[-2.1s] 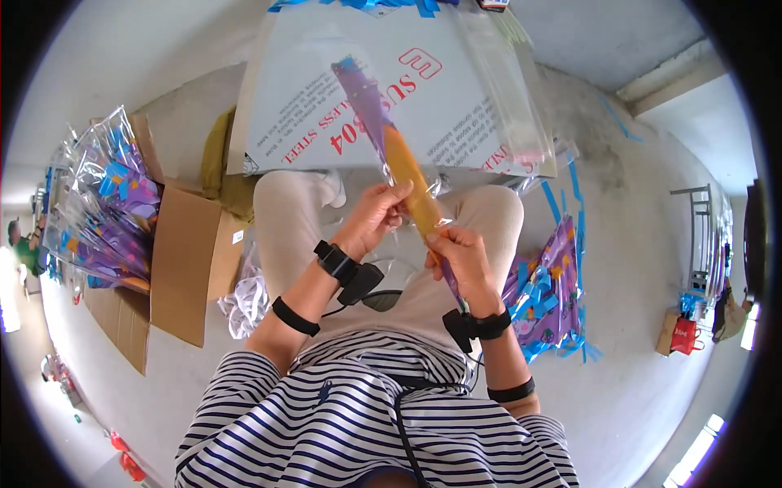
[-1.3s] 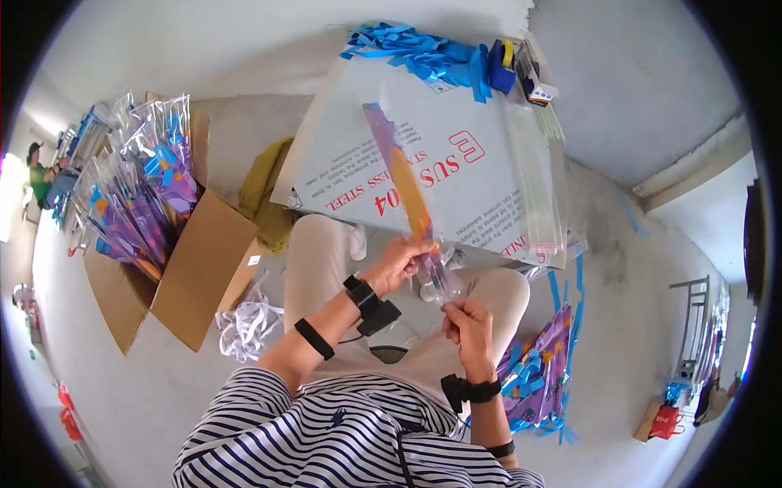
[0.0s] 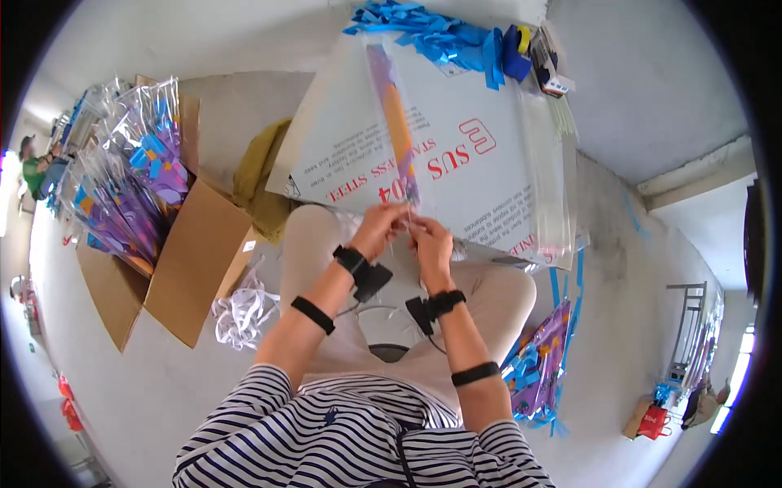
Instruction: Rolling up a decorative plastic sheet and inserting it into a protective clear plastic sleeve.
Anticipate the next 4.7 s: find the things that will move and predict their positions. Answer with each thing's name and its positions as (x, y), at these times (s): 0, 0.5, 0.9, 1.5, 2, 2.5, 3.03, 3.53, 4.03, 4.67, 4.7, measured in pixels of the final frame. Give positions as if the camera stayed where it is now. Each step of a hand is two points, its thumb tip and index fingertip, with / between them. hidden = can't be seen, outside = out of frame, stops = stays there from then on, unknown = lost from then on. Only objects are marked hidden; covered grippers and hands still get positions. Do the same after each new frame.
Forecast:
left hand: (407, 206)/(409, 214) (409, 216)/(408, 222) (414, 189)/(409, 169) (415, 194)/(416, 168) (404, 195)/(403, 174) (407, 240)/(406, 234) (405, 222)/(398, 224) (403, 224)/(393, 225) (396, 226)/(388, 224) (400, 222)/(398, 229) (400, 223)/(398, 230)
right hand: (414, 225)/(412, 222) (425, 223)/(424, 219) (426, 225)/(427, 222) (434, 232)/(441, 229) (456, 242)/(457, 236) (445, 230)/(436, 219) (437, 217)/(442, 215) (439, 222)/(437, 202) (398, 256)/(405, 218) (408, 252)/(423, 214) (415, 246)/(432, 215)

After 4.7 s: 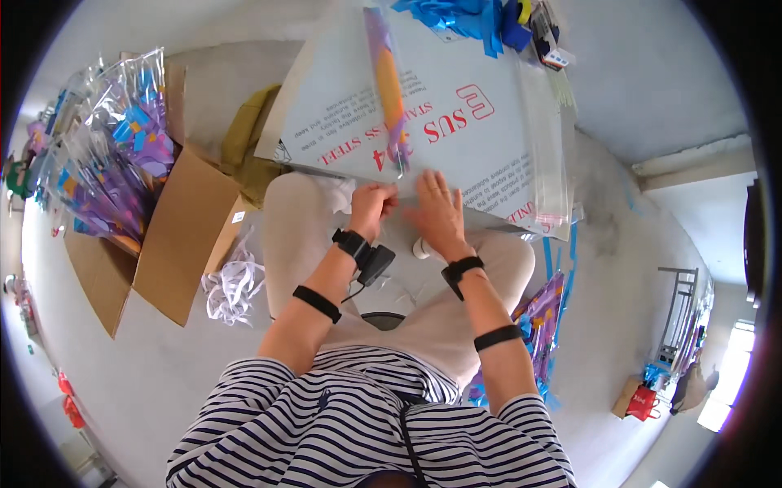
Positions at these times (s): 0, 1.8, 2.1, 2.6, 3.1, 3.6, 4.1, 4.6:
orange and purple rolled sheet in clear sleeve: (390, 88) (93, 197) hidden hidden hidden hidden hidden hidden
purple patterned rolled sheet in clear sleeve: hidden hidden (545, 227) (545, 227) (555, 225) (632, 256) (451, 129) (397, 140)
purple patterned rolled sheet in clear sleeve: hidden hidden (540, 217) (540, 217) (550, 217) (634, 243) (458, 78) (422, 13)
left hand: (395, 186)/(393, 193) (112, 215)/(108, 218) (141, 159)/(134, 146) (411, 188)/(411, 167) (418, 200)/(418, 177) (494, 212)/(483, 193) (365, 138)/(374, 113) (344, 27)/(361, 11)
right hand: (411, 209)/(428, 177) (513, 271)/(505, 265) (531, 314)/(526, 318) (477, 259)/(482, 273) (508, 245)/(506, 246) (580, 300)/(583, 291) (422, 206)/(432, 196) (500, 170)/(507, 145)

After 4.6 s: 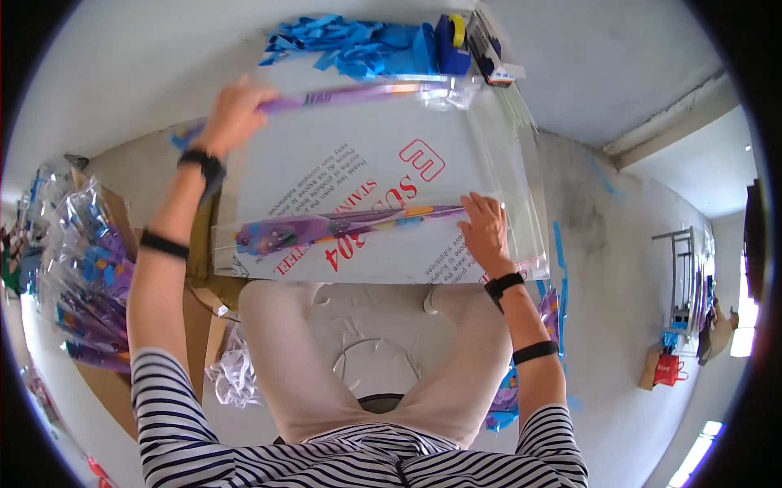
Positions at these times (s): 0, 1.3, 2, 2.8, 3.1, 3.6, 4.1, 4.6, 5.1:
purple patterned rolled sheet in clear sleeve: (348, 224) (374, 250) (320, 222) (306, 200) (305, 198) (305, 207) (306, 208) (295, 208) (298, 208)
purple patterned rolled sheet in clear sleeve: (330, 96) (364, 148) stops
left hand: (263, 118)/(275, 94) (381, 249)/(377, 250) (368, 291)/(369, 293) (352, 280)/(354, 275) (350, 284)/(354, 279) (345, 287)/(353, 289) (345, 290)/(350, 290) (354, 302)/(349, 303) (346, 303)/(348, 309)
right hand: (463, 226)/(465, 198) (441, 359)/(438, 361) (405, 302)/(400, 291) (377, 288)/(377, 287) (377, 281)/(377, 280) (379, 282)/(380, 282) (376, 282)/(377, 283) (327, 279)/(349, 264) (351, 248)/(350, 244)

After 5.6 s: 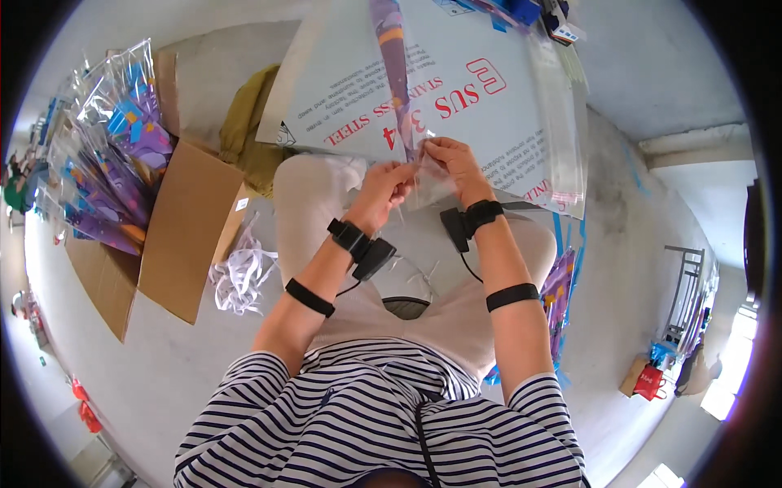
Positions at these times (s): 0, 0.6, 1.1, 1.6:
purple patterned rolled sheet in clear sleeve: (397, 73) (400, 52) stops
left hand: (412, 163)/(410, 174) (425, 136)/(423, 117) (426, 142)/(436, 115) (426, 142)/(435, 116)
right hand: (431, 139)/(423, 139) (456, 154)/(456, 147) stops

